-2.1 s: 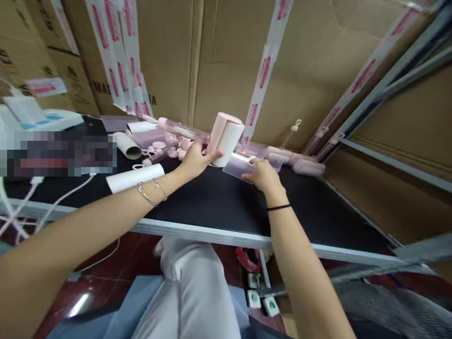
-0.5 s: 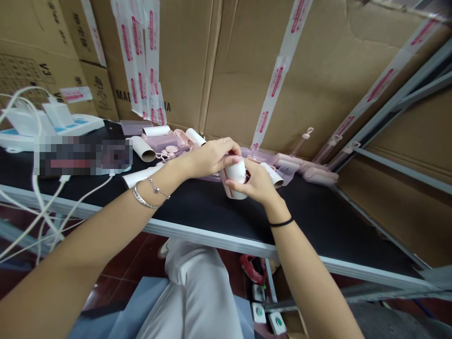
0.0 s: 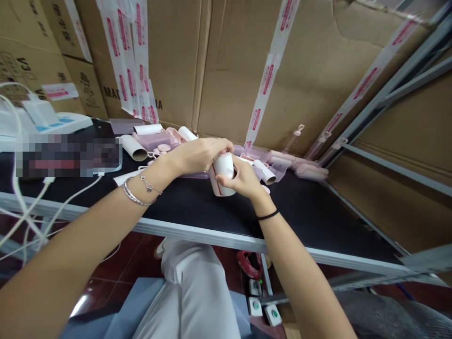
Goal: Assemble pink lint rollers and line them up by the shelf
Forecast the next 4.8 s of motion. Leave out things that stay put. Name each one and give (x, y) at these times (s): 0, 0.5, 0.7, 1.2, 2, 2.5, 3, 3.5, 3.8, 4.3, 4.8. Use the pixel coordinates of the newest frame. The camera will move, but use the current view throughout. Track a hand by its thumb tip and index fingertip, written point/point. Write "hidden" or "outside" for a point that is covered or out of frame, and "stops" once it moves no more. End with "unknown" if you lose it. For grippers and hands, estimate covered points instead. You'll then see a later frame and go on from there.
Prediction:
white lint roll: (225, 173) (230, 172) (232, 171) (249, 163) (237, 161) (225, 154) (224, 154) (223, 159) (225, 152) (191, 138) (177, 162)
pink roller frame with handle: (214, 177) (217, 177) (219, 174) (211, 160) (215, 181) (215, 181) (215, 181) (215, 181) (215, 181) (215, 181) (219, 175)
small clear-handled screwdriver: hidden hidden hidden hidden hidden (237, 157) (234, 158) (234, 159) (255, 156) (259, 157) (289, 150)
round pink end cap: hidden hidden hidden (250, 152) (235, 153) hidden hidden hidden (239, 190) stops
left hand: (220, 154)/(229, 154) (223, 149)/(229, 153) (227, 145)/(228, 150) (213, 134)/(215, 140) (233, 175)/(237, 145) (227, 163)/(226, 141) (224, 164)/(225, 144) (223, 169)/(226, 149) (227, 162)/(229, 135) (199, 150)/(205, 139) unknown
right hand: (215, 177)/(219, 166) (217, 178)/(216, 161) (219, 176)/(219, 157) (229, 165)/(239, 153) (224, 169)/(229, 151) (237, 157)/(231, 161) (235, 161)/(230, 166) (237, 162)/(234, 167) (264, 156)/(259, 159) (261, 164)/(255, 164) (283, 159)/(279, 150)

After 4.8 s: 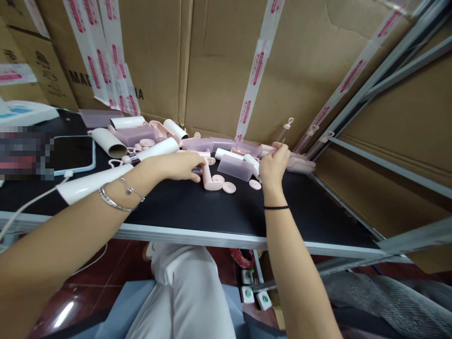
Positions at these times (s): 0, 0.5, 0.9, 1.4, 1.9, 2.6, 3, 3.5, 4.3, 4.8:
pink roller frame with handle: (208, 172) (212, 166) (214, 149) (210, 161) (207, 157) (213, 157) (206, 146) (212, 139) (217, 147) (218, 151)
small clear-handled screwdriver: (280, 144) (268, 140) (235, 142) (222, 156) (220, 160) (220, 160) (216, 157) (219, 157) (220, 160) hidden
right hand: (274, 153)/(270, 145) (263, 147)/(256, 144) (240, 148)/(232, 153) (224, 159)/(227, 169) (224, 162)/(224, 168) (221, 161)/(224, 166) (221, 164)/(216, 165) (221, 160)/(218, 167) (222, 164)/(221, 171) (224, 166)/(222, 174)

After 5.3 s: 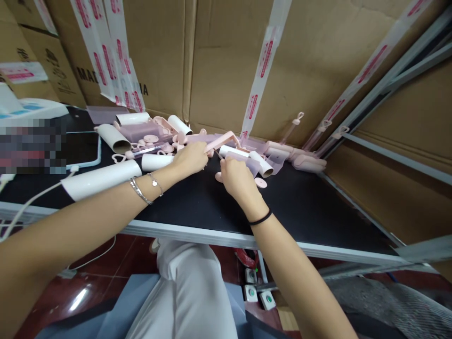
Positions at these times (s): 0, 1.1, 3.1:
pink roller frame with handle: (218, 142) (210, 152) hidden
pink roller frame with handle: (309, 163) (303, 160) (233, 131)
left hand: (208, 155)/(212, 151) (216, 174)/(228, 177) (219, 144)/(212, 124)
right hand: (224, 162)/(225, 167) (308, 156)/(311, 149) (249, 130)/(247, 132)

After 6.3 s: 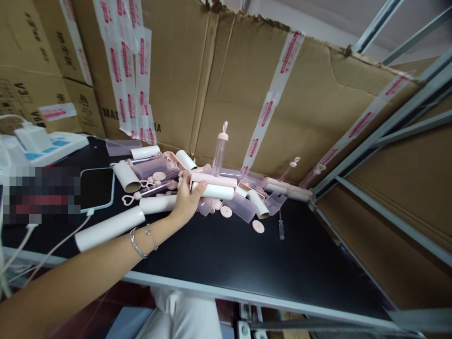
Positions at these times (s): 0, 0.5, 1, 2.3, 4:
pink roller frame with handle: (214, 179) (213, 175) (212, 171) (233, 184) hidden
white lint roll: (214, 191) (215, 187) (216, 182) (235, 195) (236, 210)

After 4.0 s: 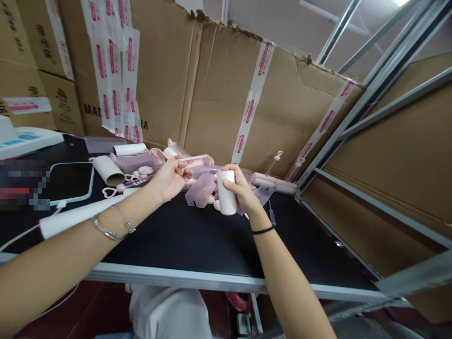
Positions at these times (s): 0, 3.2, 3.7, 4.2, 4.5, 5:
small clear-handled screwdriver: (272, 216) (272, 216) (272, 216) (250, 190) (231, 168) (223, 180)
white lint roll: (227, 192) (205, 173) (204, 169) (205, 174) (201, 175) (205, 179)

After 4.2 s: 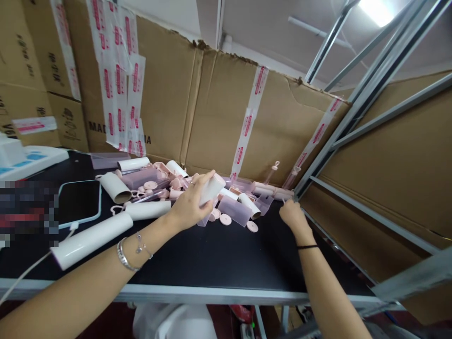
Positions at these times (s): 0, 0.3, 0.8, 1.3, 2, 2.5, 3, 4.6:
small clear-handled screwdriver: (248, 198) (235, 184) (227, 195) (225, 195) (225, 196) (230, 194) (209, 203) hidden
white lint roll: (210, 190) (207, 191) (211, 195) (209, 193) (210, 196) (201, 187) (199, 185) (270, 212)
round pink end cap: hidden hidden hidden hidden hidden hidden (201, 205) (188, 225)
left hand: (210, 198)/(213, 172) (208, 197)/(212, 174) (212, 202)/(216, 182) (211, 200)/(213, 179) (212, 202)/(215, 182) (206, 181)/(202, 171) (204, 180)/(204, 183) (195, 199)/(196, 190)

